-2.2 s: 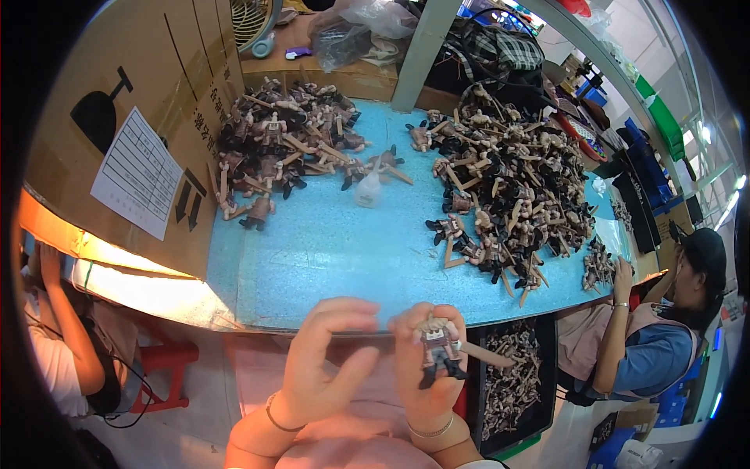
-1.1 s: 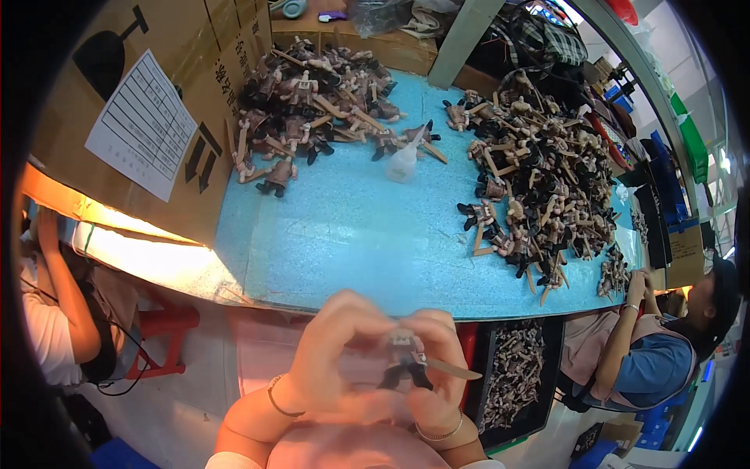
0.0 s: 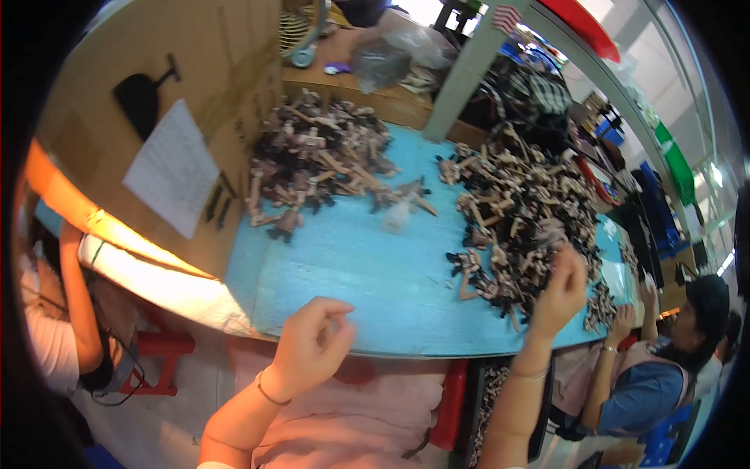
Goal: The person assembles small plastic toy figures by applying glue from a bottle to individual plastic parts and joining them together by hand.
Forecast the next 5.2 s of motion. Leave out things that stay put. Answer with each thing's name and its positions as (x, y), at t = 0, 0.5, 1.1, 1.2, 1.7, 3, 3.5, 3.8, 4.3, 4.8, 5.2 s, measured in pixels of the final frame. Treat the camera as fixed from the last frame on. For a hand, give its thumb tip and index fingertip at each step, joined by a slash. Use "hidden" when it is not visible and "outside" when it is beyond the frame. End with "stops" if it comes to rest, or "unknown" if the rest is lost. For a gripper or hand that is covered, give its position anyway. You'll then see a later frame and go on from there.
small white glue bottle: (397, 216) (397, 216) (447, 276) (447, 283) (482, 315) (480, 422) (481, 432) (483, 432) (480, 427) (494, 410) (494, 416)
toy figure with sword: (285, 224) (297, 229) (293, 276) (293, 278) (313, 301) (335, 355) (336, 356) (332, 354) (328, 355) stops
left hand: (348, 333)/(346, 310) (297, 253)/(296, 228) (310, 284)/(292, 269) (310, 284)/(294, 268) (310, 307)/(312, 283) (338, 358)/(316, 360) (327, 352)/(312, 360) (320, 350)/(307, 357) (321, 352)/(308, 352) (324, 356)/(302, 352) (323, 357)/(302, 355)
right hand: (556, 259)/(554, 255) (421, 243)/(438, 213) (438, 285)/(443, 274) (439, 291)/(444, 279) (490, 324)/(481, 300) (441, 461)/(485, 402) (447, 464)/(484, 406) (452, 468)/(490, 409) (456, 462)/(489, 404) (483, 451)/(500, 389) (479, 448)/(500, 389)

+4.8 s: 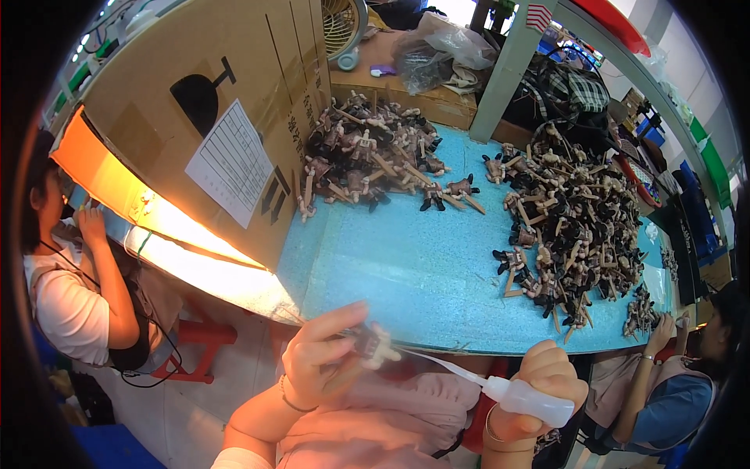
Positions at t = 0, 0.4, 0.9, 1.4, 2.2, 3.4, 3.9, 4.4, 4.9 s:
small white glue bottle: (529, 401) (527, 407) (519, 410) (490, 248) (459, 217) stops
toy figure with sword: (371, 347) (371, 348) (373, 348) (336, 329) (181, 354) (360, 345) (385, 350) (382, 344) (379, 336)
small beige plastic part: hidden hidden hidden hidden hidden (371, 330) (397, 338) (394, 334) (384, 321)
left hand: (369, 346)/(348, 339) (367, 347)/(348, 342) (363, 341)/(350, 344) (344, 337)/(323, 327) (193, 359)/(180, 352) (357, 366)/(348, 340) (380, 371)/(369, 351) (388, 363)/(365, 342) (385, 348)/(364, 336)
right hand: (513, 444)/(536, 384) (510, 440)/(536, 384) (497, 444)/(532, 390) (483, 251)/(488, 235) (235, 272)/(235, 266) (386, 332)/(381, 317) (418, 344)/(412, 336) (414, 351)/(417, 339) (400, 346)/(400, 324)

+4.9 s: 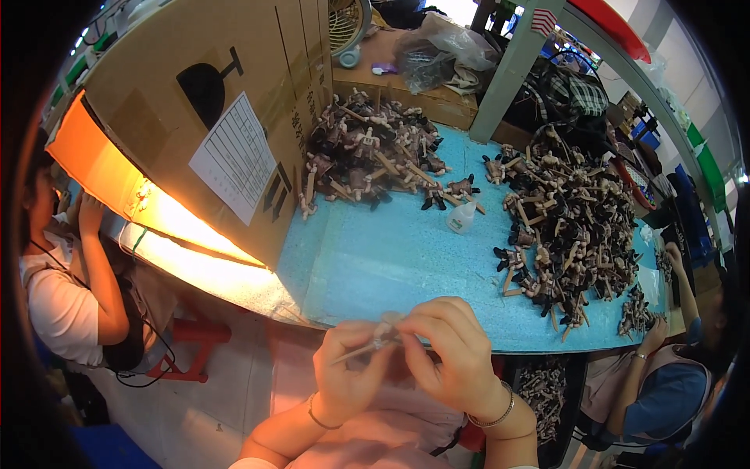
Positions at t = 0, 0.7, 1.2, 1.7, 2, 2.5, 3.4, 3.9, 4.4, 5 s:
toy figure with sword: (386, 335) (438, 339) (434, 347) (441, 342) (437, 334) (441, 381) (440, 334) hidden hidden hidden
left hand: (390, 347)/(371, 335) (400, 334)/(406, 307) (403, 343)/(413, 323) (428, 367)/(426, 315) (447, 384)/(426, 304) (440, 405)/(448, 342) (421, 363)/(421, 300) (349, 233)/(338, 191) (325, 245)/(338, 213) (409, 318)/(421, 304)
right hand: (408, 344)/(409, 323) (428, 386)/(440, 313) (431, 393)/(426, 319) (438, 377)/(428, 315) (436, 363)/(427, 314) (425, 407)/(447, 344) (446, 356)/(459, 309) (615, 226)/(628, 231) (552, 252)/(558, 238) (449, 224)/(464, 204)

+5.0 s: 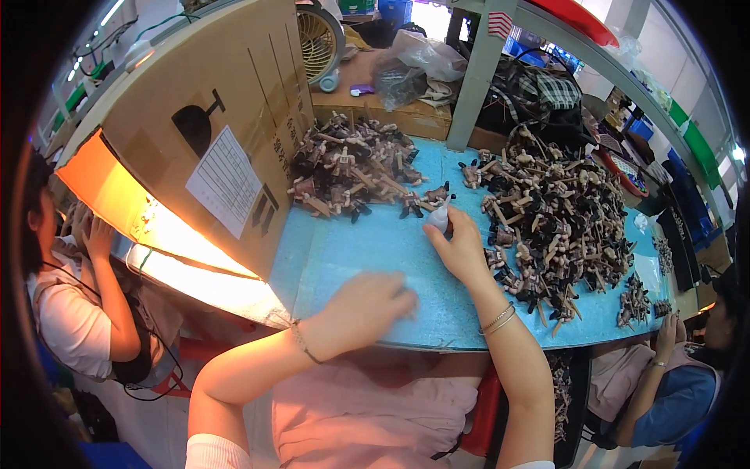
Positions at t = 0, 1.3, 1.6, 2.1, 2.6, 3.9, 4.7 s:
small white glue bottle: (438, 219) (457, 304) (473, 301) (507, 320) (488, 390) (486, 400) (483, 399)
toy figure with sword: hidden (354, 286) (359, 290) (356, 312) (361, 322) (357, 321) (353, 322)
left hand: (391, 320)/(402, 307) (327, 289)/(353, 273) (350, 309)/(372, 286) (365, 328)/(345, 322) (368, 339)/(348, 327) (365, 339)/(339, 327) (361, 347)/(338, 324)
right hand: (427, 231)/(441, 211) (450, 316)/(464, 300) (473, 311)/(480, 298) (516, 339)/(518, 308) (464, 431)/(512, 380) (455, 442)/(500, 390) (455, 436)/(500, 390)

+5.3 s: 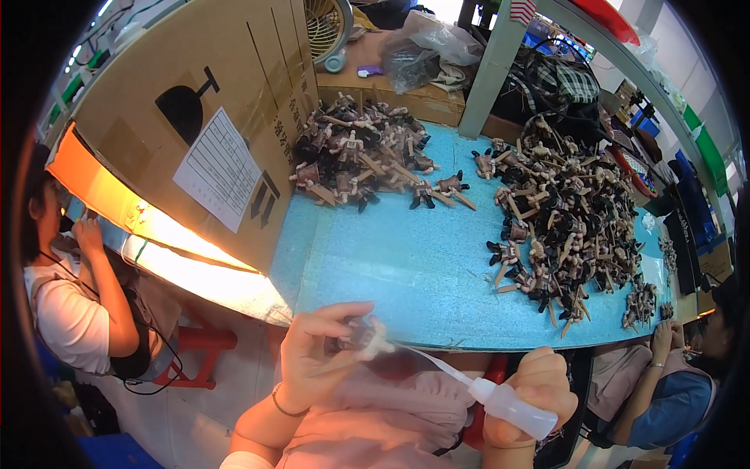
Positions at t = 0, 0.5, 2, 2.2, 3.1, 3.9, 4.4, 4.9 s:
small white glue bottle: (514, 408) (517, 405) (430, 209) (419, 211) stops
toy figure with sword: (364, 338) (366, 340) (266, 330) (185, 354) (210, 332) (365, 343) (364, 347) (360, 334)
small beige plastic part: hidden hidden hidden hidden (251, 315) (374, 322) (369, 332) (367, 317)
left hand: (369, 355)/(342, 330) (367, 354)/(343, 331) (284, 334)/(263, 322) (179, 349)/(183, 344) (216, 343)/(204, 322) (354, 368)/(363, 330) (358, 371)/(367, 343) (359, 339)/(351, 325)
right hand: (488, 443)/(528, 391) (483, 456)/(525, 392) (432, 221)/(450, 201) (264, 311)/(251, 298) (268, 311)/(256, 300) (392, 328)/(383, 316) (389, 342)/(380, 330) (382, 339)/(380, 324)

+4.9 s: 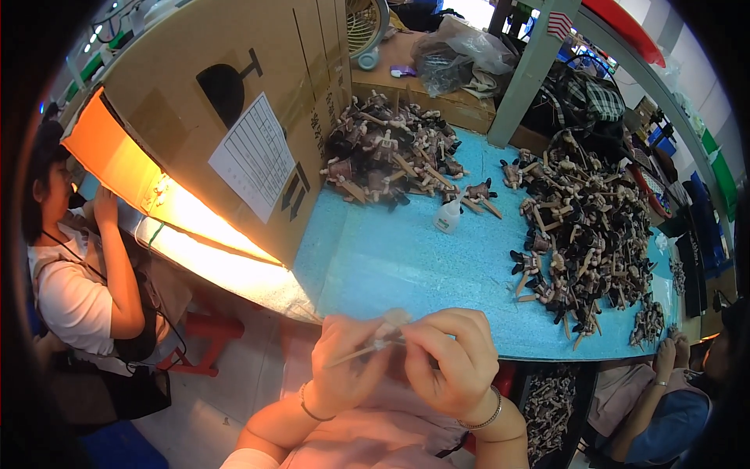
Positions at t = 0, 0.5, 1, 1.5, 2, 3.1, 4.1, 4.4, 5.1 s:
toy figure with sword: (388, 335) (390, 327) (397, 316) (416, 323) (429, 339) (423, 329) (448, 350) (448, 341) (498, 321)
left hand: (383, 340)/(378, 325) (385, 339)/(387, 322) (393, 332)/(397, 309) (411, 358)/(409, 325) (399, 328)/(406, 314) (437, 373)/(411, 308) (440, 392)/(439, 322) (435, 374)/(444, 311) (429, 361)/(436, 309)
right hand: (411, 342)/(412, 326) (413, 337)/(415, 319) (410, 345)/(417, 306) (408, 348)/(430, 305) (437, 374)/(419, 306) (433, 354)/(419, 305) (452, 384)/(443, 325) (439, 366)/(448, 314) (484, 343)/(503, 300)

